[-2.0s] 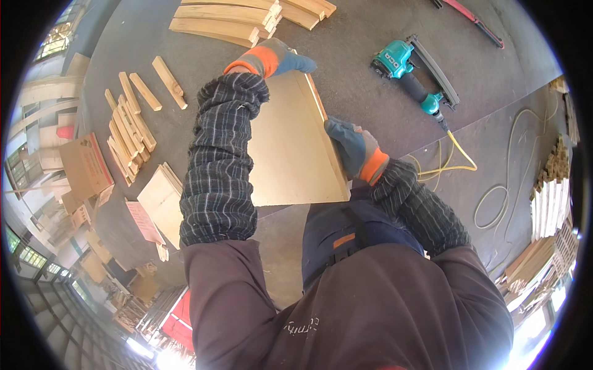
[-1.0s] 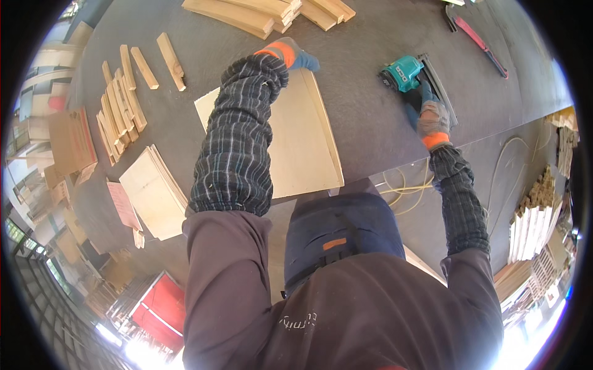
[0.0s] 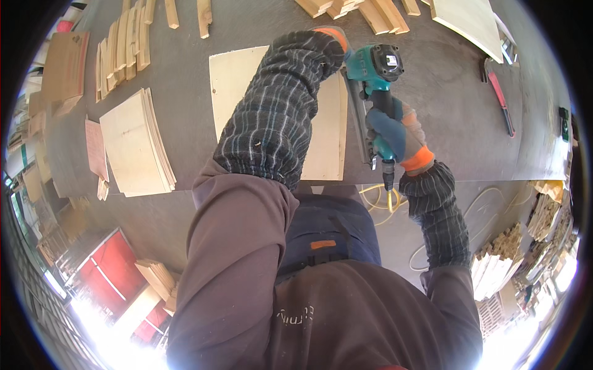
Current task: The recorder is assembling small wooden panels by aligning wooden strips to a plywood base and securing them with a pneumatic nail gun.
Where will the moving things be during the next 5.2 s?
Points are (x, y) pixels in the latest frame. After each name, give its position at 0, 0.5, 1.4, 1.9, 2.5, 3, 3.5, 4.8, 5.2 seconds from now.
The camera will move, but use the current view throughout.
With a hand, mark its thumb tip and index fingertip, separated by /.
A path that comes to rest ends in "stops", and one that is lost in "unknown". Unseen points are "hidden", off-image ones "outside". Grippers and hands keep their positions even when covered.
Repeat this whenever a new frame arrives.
teal pneumatic nail gun: (376, 97) (374, 119) (372, 169) (372, 185) (427, 146) (448, 122) stops
square plywood panel: (278, 113) (281, 114) (282, 115) (284, 114) (280, 114) (279, 102) (301, 120) (248, 89) (243, 93)
short wooden strip: (342, 129) (346, 127) (347, 112) (347, 115) (343, 121) (317, 149) (278, 190) (190, 113) (176, 117)
long wooden strip: hidden hidden hidden hidden hidden hidden hidden outside (363, 79)
left hand: (322, 39)/(317, 35) (337, 45)/(331, 40) (353, 62)/(341, 54) (350, 63)/(339, 56) (341, 62)/(330, 56) (385, 152)/(381, 144) (347, 237)/(346, 230) (214, 161)/(215, 153) (189, 166)/(194, 156)
right hand: (373, 114)/(367, 107) (372, 138)/(368, 133) (369, 189)/(365, 181) (368, 205)/(366, 199) (424, 167)/(426, 147) (430, 110)/(417, 99) (346, 132)/(338, 128) (346, 22)/(358, 8) (395, 142)/(401, 121)

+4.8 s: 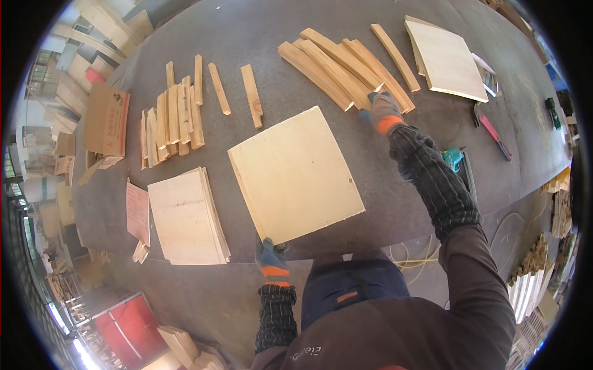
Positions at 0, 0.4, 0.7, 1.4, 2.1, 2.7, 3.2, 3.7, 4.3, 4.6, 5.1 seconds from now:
teal pneumatic nail gun: (454, 164) (454, 164) (454, 164) (454, 164) (454, 164) (454, 164) (454, 164) (454, 164) (454, 164) (453, 172) (448, 202)
square plywood panel: (295, 174) (294, 178) (304, 177) (326, 172) (327, 173) stops
short wooden strip: (245, 194) (236, 196) (247, 192) (271, 179) (274, 175) (274, 175) (277, 174) (276, 174) (278, 180) stops
long wooden strip: (341, 70) (387, 157) (380, 227) (390, 211) (338, 224) hidden hidden hidden hidden hidden hidden
left hand: (269, 237)/(268, 230) (250, 241)/(253, 232) (263, 236)/(262, 224) (290, 233)/(282, 223) (288, 226)/(281, 214) (290, 229)/(280, 216) (289, 228)/(285, 217) (293, 230)/(290, 220) (361, 221)/(363, 211) stops
right hand: (367, 110)/(374, 95) (418, 202)/(420, 185) (419, 234)/(416, 219) (389, 220)/(393, 200) (389, 220)/(387, 203) (385, 215)/(385, 204) (387, 216)/(384, 206) (387, 216)/(382, 207) (386, 217)/(384, 211) (445, 184)/(457, 167) (442, 211)/(440, 202)

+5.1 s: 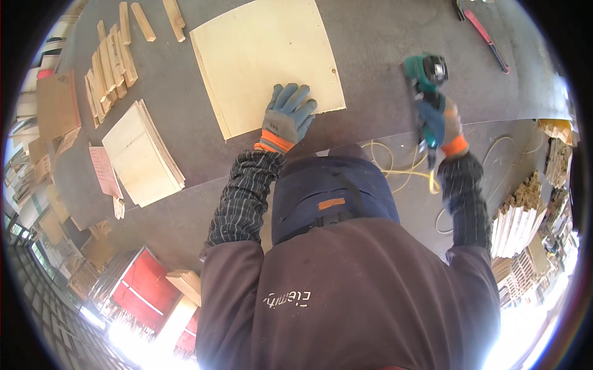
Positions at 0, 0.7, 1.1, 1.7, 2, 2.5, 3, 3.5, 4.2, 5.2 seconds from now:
teal pneumatic nail gun: (427, 94) (370, 130) (373, 142) (263, 143) (255, 138) (273, 140) (310, 134) (343, 127) (408, 80) (425, 84)
square plywood panel: (269, 65) (277, 64) (281, 54) (286, 53) (287, 48) (286, 50) (280, 53) (274, 54) (270, 56) (300, 62)
short wooden strip: (208, 86) (215, 83) (226, 79) (232, 75) (233, 68) (232, 69) (224, 70) (219, 73) (212, 76) (223, 87)
left hand: (313, 115)/(314, 105) (319, 114)/(320, 103) (303, 118)/(304, 104) (240, 129)/(237, 124) (242, 127)/(239, 122) (243, 129)/(238, 123) (239, 131)/(236, 126) (236, 131)/(234, 126) (226, 131)/(226, 123) (249, 116)/(258, 114)
right hand: (420, 105)/(418, 95) (366, 146)/(362, 135) (366, 157)/(362, 142) (270, 157)/(268, 145) (259, 154)/(262, 144) (277, 155)/(279, 143) (312, 147)/(312, 140) (344, 143)/(342, 135) (414, 96)/(416, 87) (394, 100)/(387, 89)

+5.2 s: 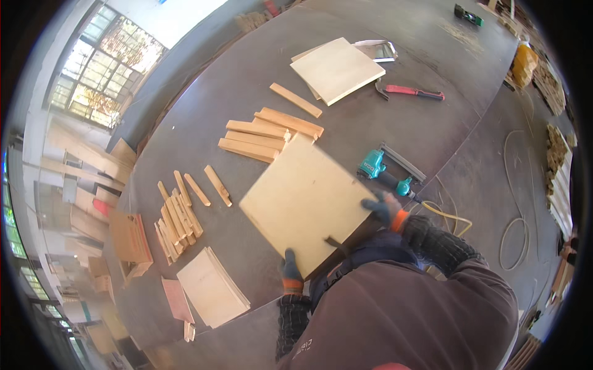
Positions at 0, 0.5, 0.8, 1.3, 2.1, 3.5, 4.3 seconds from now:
square plywood panel: (308, 203) (326, 78) stops
short wooden strip: (265, 233) (292, 86) hidden hidden hidden hidden hidden
square plywood panel with knots: (211, 288) (211, 288) (211, 288) (212, 290) (229, 281) (281, 236) (272, 218)
long wooden strip: hidden hidden hidden hidden hidden (256, 139) (306, 207)
left hand: (286, 248)/(293, 246) (294, 266)/(298, 266) (287, 291)/(288, 291) (250, 298)/(251, 307) (268, 312)/(269, 310) (256, 281)/(258, 278) (230, 230)/(229, 226)
right hand: (363, 198)/(361, 194) (382, 85)/(383, 88) (370, 143)/(369, 137) (366, 195)/(361, 184) (350, 200)/(345, 190) (281, 146)/(283, 141) (354, 208)/(347, 203)

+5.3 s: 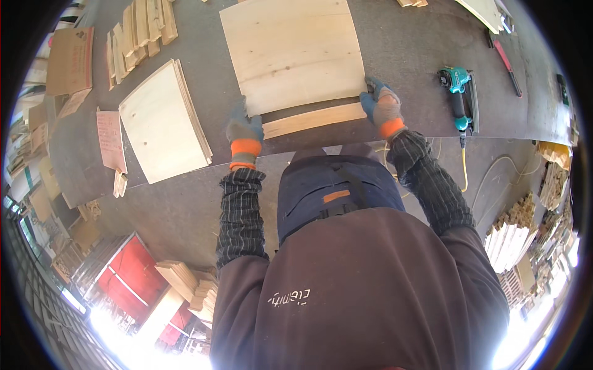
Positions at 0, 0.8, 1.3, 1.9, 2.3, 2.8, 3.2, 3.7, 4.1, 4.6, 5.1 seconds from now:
teal pneumatic nail gun: (460, 98) (460, 98) (460, 98) (460, 98) (460, 98) (458, 92) (457, 96) (399, 98) (414, 104) (375, 111) (283, 116)
square plywood panel with knots: (294, 54) (294, 63) (294, 47) (292, 47) (293, 48) (294, 47) (295, 48) (294, 48) (297, 47) (299, 42) (302, 38)
left hand: (254, 115)/(245, 101) (263, 137)/(253, 123) (262, 114)/(257, 103) (278, 111)/(266, 101) (348, 90)/(346, 81) (346, 90)/(343, 85) (346, 90)/(344, 84) (347, 87)/(344, 85) (348, 87)/(345, 83) (283, 109)/(271, 92) (269, 109)/(263, 98)
right hand: (366, 93)/(369, 78) (373, 110)/(369, 95) (370, 77)/(370, 73) (371, 77)/(369, 73) (370, 75)/(369, 73) (450, 99)/(464, 84) (449, 105)/(449, 100) (401, 110)/(396, 106) (414, 118)/(405, 107) (383, 124)/(375, 113) (301, 126)/(300, 121)

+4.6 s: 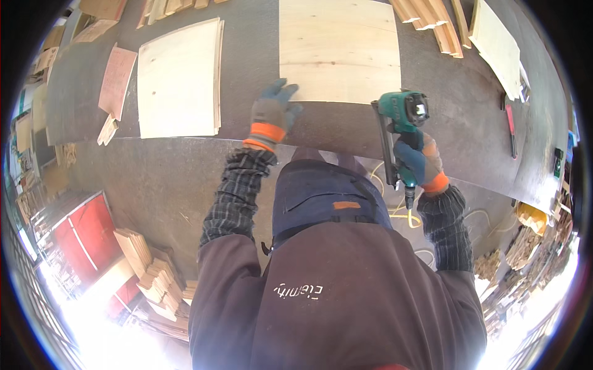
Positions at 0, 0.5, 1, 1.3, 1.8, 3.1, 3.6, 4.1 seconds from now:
teal pneumatic nail gun: (401, 132) (321, 108) (326, 108) (350, 110) (390, 120) (455, 129) (459, 145) (458, 148)
square plywood panel with knots: (340, 50) (340, 48) (340, 47) (340, 47) (339, 50) (339, 49) (349, 62) (351, 70)
left hand: (306, 105)/(301, 86) (291, 101)/(290, 88) (293, 101)/(291, 90) (292, 103)/(290, 91) (289, 105)/(287, 92) (286, 104)/(283, 90) (300, 124)/(299, 111) (273, 49)/(264, 40)
right hand: (402, 146)/(395, 135) (329, 124)/(326, 121) (335, 123)/(333, 119) (358, 126)/(355, 123) (390, 133)/(386, 130) (450, 139)/(451, 130) (427, 130)/(441, 117) (396, 131)/(408, 118)

